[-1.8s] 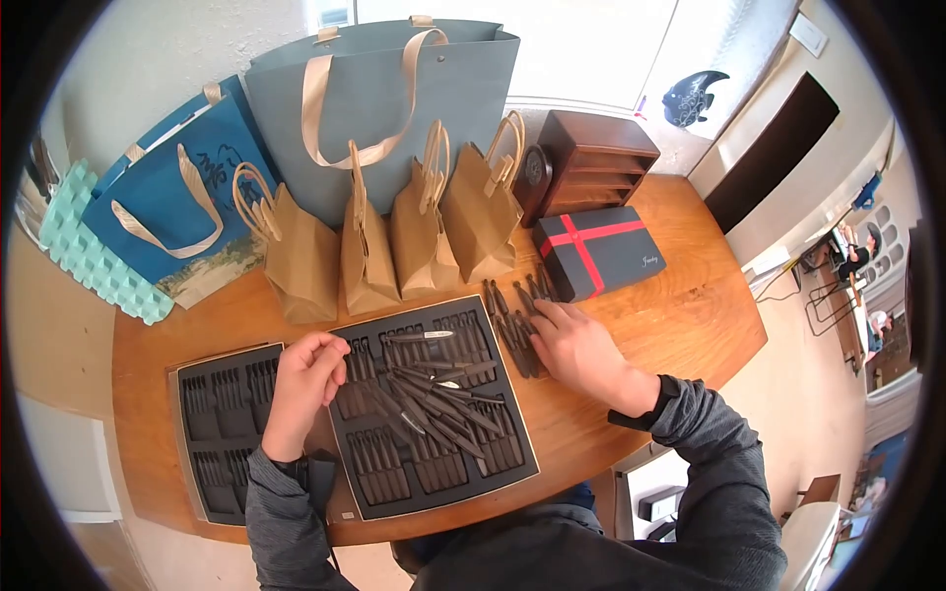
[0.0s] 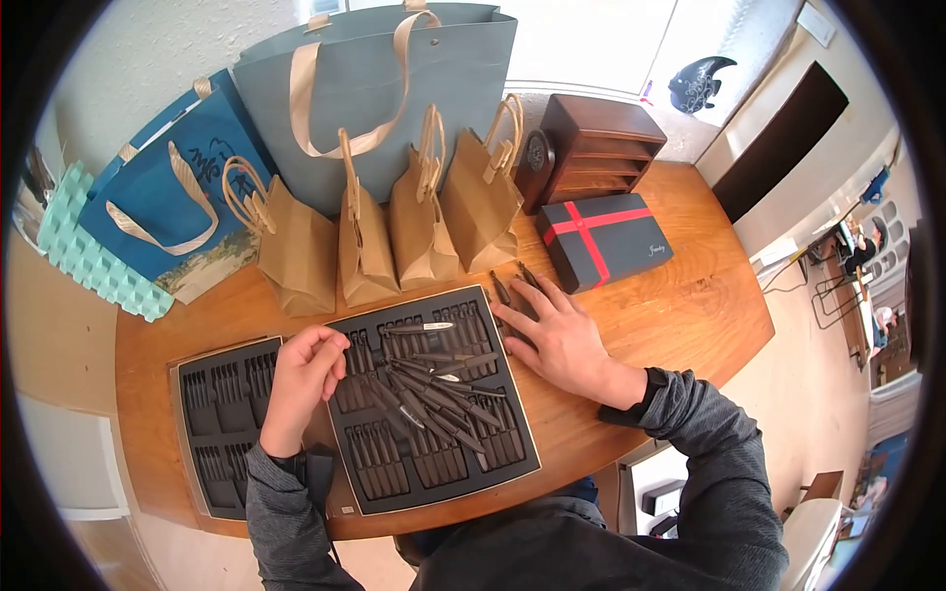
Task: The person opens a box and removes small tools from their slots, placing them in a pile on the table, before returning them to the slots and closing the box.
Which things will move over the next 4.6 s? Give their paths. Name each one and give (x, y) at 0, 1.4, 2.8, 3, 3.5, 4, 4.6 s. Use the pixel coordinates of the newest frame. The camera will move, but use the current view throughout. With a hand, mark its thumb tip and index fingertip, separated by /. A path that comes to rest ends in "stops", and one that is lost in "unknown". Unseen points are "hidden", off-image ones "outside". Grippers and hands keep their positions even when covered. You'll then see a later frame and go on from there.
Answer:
bunch of small dark tools: (522, 324) (551, 331) (525, 325) (449, 373) (412, 398) (425, 398) (425, 398)
bunch of small dark tools: (528, 285) (531, 301) (531, 301) (531, 301) (531, 301) (532, 293) (558, 325)
right hand: (512, 341)/(498, 306) (545, 345)/(535, 320) (532, 360)/(506, 345) (464, 404)/(442, 388) (438, 413)/(408, 401) (530, 325)/(530, 309) (575, 344)/(566, 341)

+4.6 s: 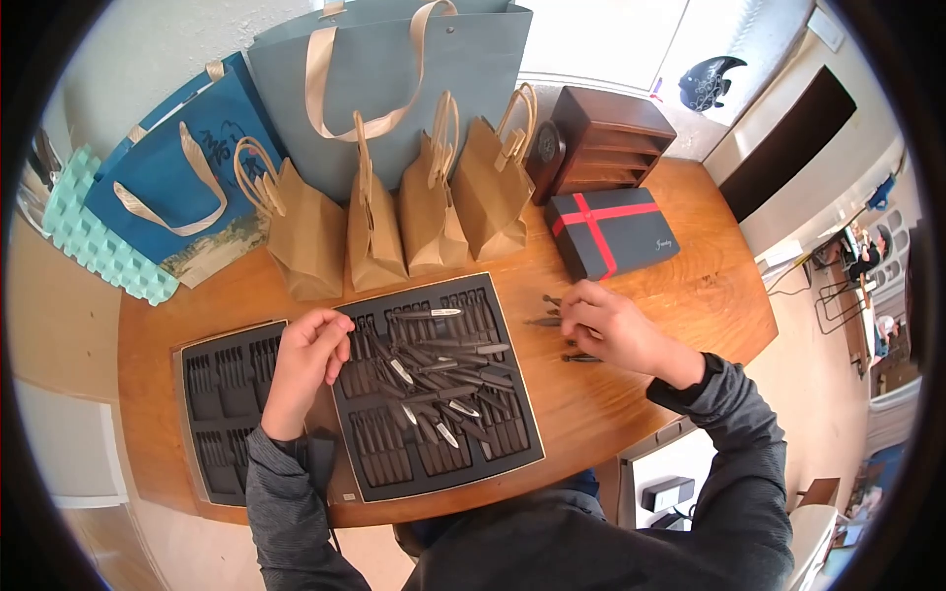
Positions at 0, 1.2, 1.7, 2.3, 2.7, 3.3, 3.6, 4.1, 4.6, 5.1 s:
open tool case with black slotted trays: (346, 400) (346, 400) (346, 400) (346, 400) (346, 400) (346, 400) (341, 401) (396, 395) (438, 376) (462, 368)
bunch of small dark tools: (566, 313) (542, 322) (430, 351) (434, 357) (434, 357) (434, 357) hidden hidden hidden hidden
small bunch of dark tools: (582, 358) (582, 358) (582, 358) (557, 343) (428, 326) (426, 320) hidden hidden hidden hidden
left hand: (342, 320)/(351, 330) (343, 320)/(351, 330) (341, 319)/(350, 329) (341, 320)/(351, 327) (325, 333)/(331, 340) (285, 398)/(272, 400) (302, 399)/(287, 406) (359, 391)/(338, 403) (408, 369)/(384, 378) (441, 361)/(418, 371)
right hand: (582, 334)/(573, 330) (563, 345)/(550, 338) (462, 384)/(440, 372) (554, 352)/(545, 331) (452, 333)/(422, 318) (530, 381)/(533, 367) (520, 398)/(537, 391) (576, 381)/(593, 384) (613, 353)/(628, 359) (634, 326)/(644, 326)

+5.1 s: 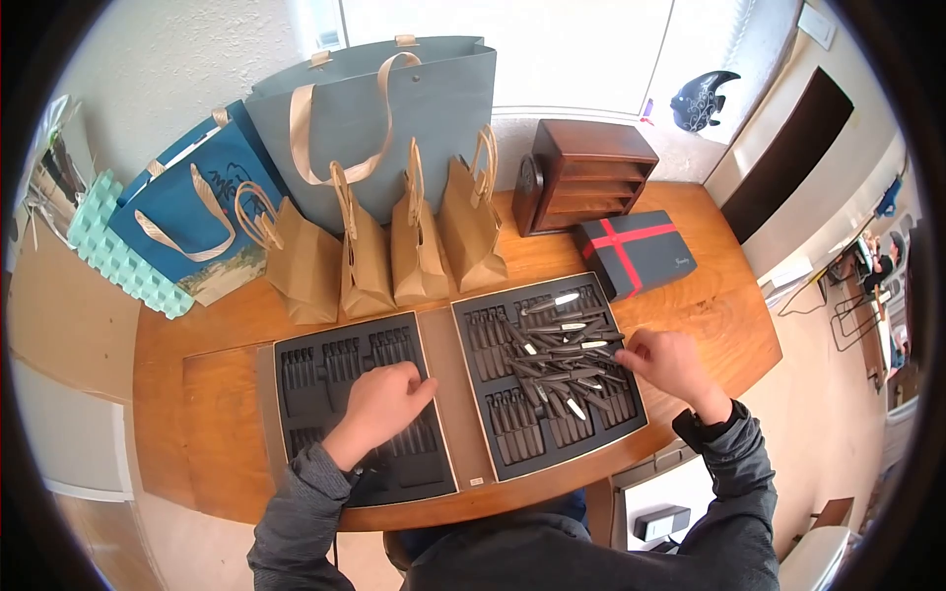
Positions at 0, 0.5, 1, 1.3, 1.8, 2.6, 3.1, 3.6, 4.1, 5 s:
open tool case with black slotted trays: (454, 392) (454, 392) (445, 396) (445, 396) (449, 420) (475, 418) (491, 405) (491, 405) (493, 389) (510, 389)
dark gift box with red ribbon: (636, 251) (636, 251) (636, 251) (632, 251) (635, 249) (607, 252) (590, 255) (584, 240) stops
left hand: (434, 384)/(413, 393) (441, 380)/(419, 389) (439, 387)/(414, 394) (437, 397)/(408, 401) (435, 418)/(407, 426) (464, 410)/(440, 415) (476, 400)/(454, 405) (482, 397)/(458, 403) (479, 382)/(457, 387) (378, 339)/(367, 347)
right hand: (625, 352)/(636, 352) (616, 315)/(620, 310) (625, 299)/(625, 286) (637, 293)/(633, 260) (634, 289)/(631, 259) (645, 261)/(653, 245) (613, 296)/(632, 251) (602, 276)/(623, 236) (615, 272)/(623, 239) (591, 365)/(582, 335)

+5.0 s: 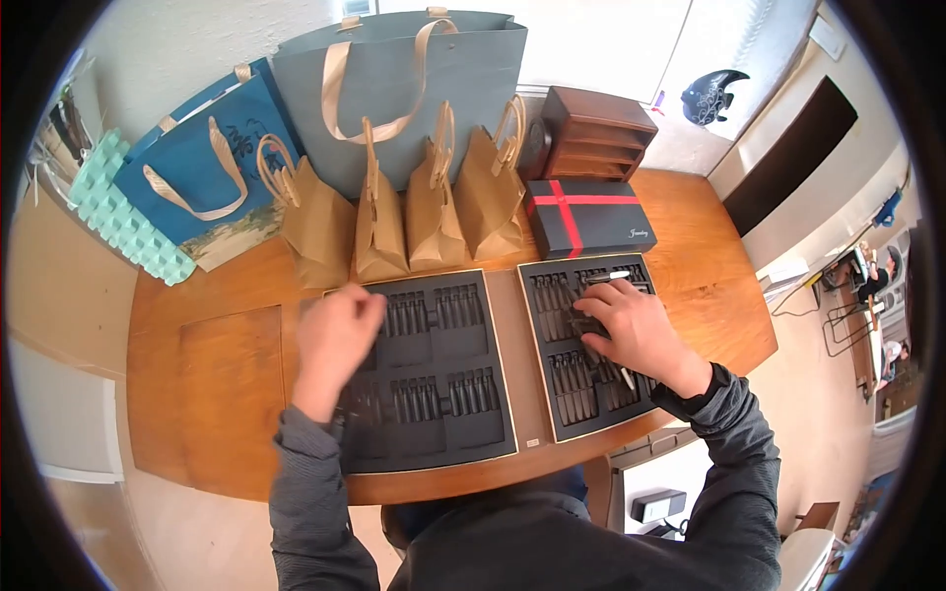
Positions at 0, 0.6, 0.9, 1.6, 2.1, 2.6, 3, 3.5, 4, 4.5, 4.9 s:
small dark metal-tipped tool: hidden (584, 313) (580, 315) (448, 320) (428, 316) (466, 321) (457, 329) stops
small dark metal-tipped tool: hidden hidden hidden (460, 280) (439, 305) (487, 278) hidden hidden hidden (465, 315) (462, 320)
left hand: (382, 301)/(369, 309) (331, 311)/(324, 291) (336, 322)/(331, 299) (434, 331)/(440, 326) (423, 326)/(424, 326) (423, 328)/(429, 326) (420, 329)/(428, 328) (420, 330)/(429, 329) (431, 349)/(439, 324) (431, 353)/(447, 331) (434, 354)/(449, 331)
right hand: (591, 338)/(583, 307) (598, 324)/(583, 305) (594, 321)/(578, 304) (447, 283)/(445, 257) (434, 290)/(428, 284) (455, 291)/(460, 295) (456, 316)/(459, 294) (454, 339)/(456, 320) (469, 337)/(465, 314) (476, 324)/(471, 293) (474, 324)/(470, 296)

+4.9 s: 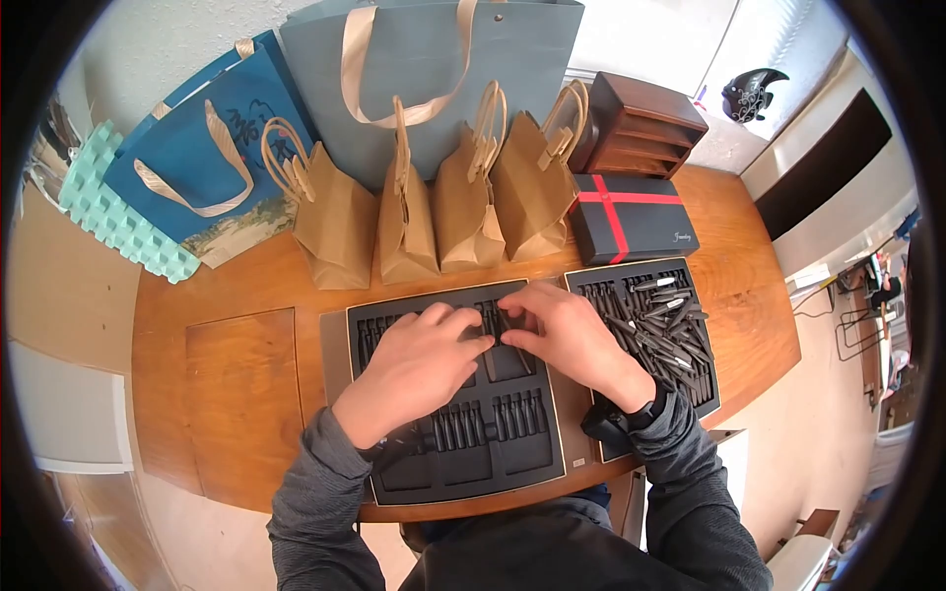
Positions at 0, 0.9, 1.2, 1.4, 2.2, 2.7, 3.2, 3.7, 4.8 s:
small dark metal-tipped tool: hidden hidden hidden hidden hidden hidden hidden (624, 323) (503, 339)
right hand: (513, 338)/(509, 306) (512, 350)/(508, 320) (511, 355)/(506, 324) (506, 358)/(501, 324) (511, 359)/(502, 319) (514, 361)/(505, 318) (523, 361)/(515, 320) (623, 328)/(622, 310) (501, 342)/(503, 324)

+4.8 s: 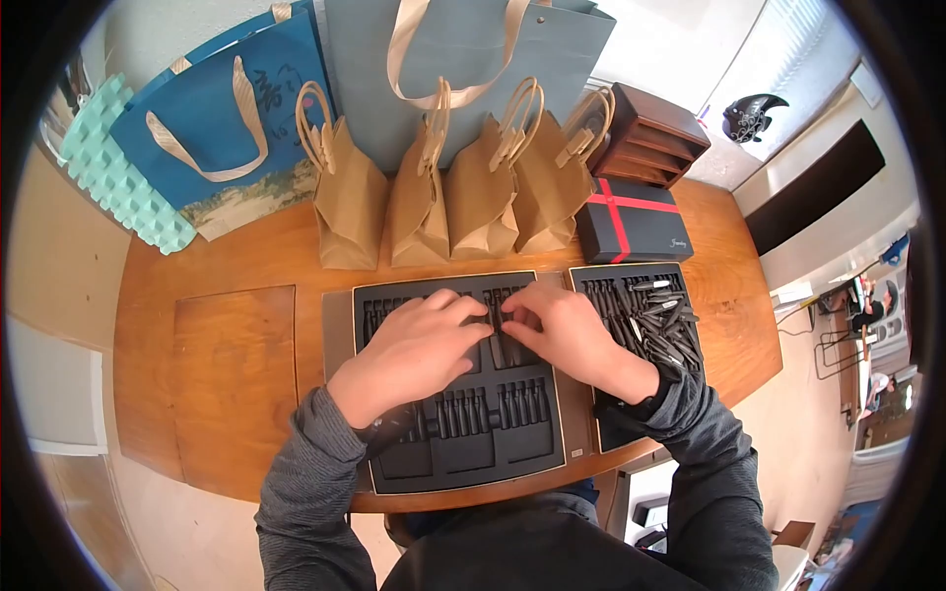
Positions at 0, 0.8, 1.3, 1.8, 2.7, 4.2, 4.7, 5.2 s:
small dark metal-tipped tool: hidden hidden hidden (631, 301) (522, 322) stops
small dark metal-tipped tool: hidden hidden hidden hidden hidden (648, 287) (609, 294) (531, 319)
right hand: (510, 329)/(512, 312) (516, 347)/(512, 320) (521, 341)/(509, 313) (622, 297)/(629, 284) (526, 313)/(521, 286) (651, 295)/(650, 283) (614, 288)/(607, 264) (536, 305)/(528, 286)

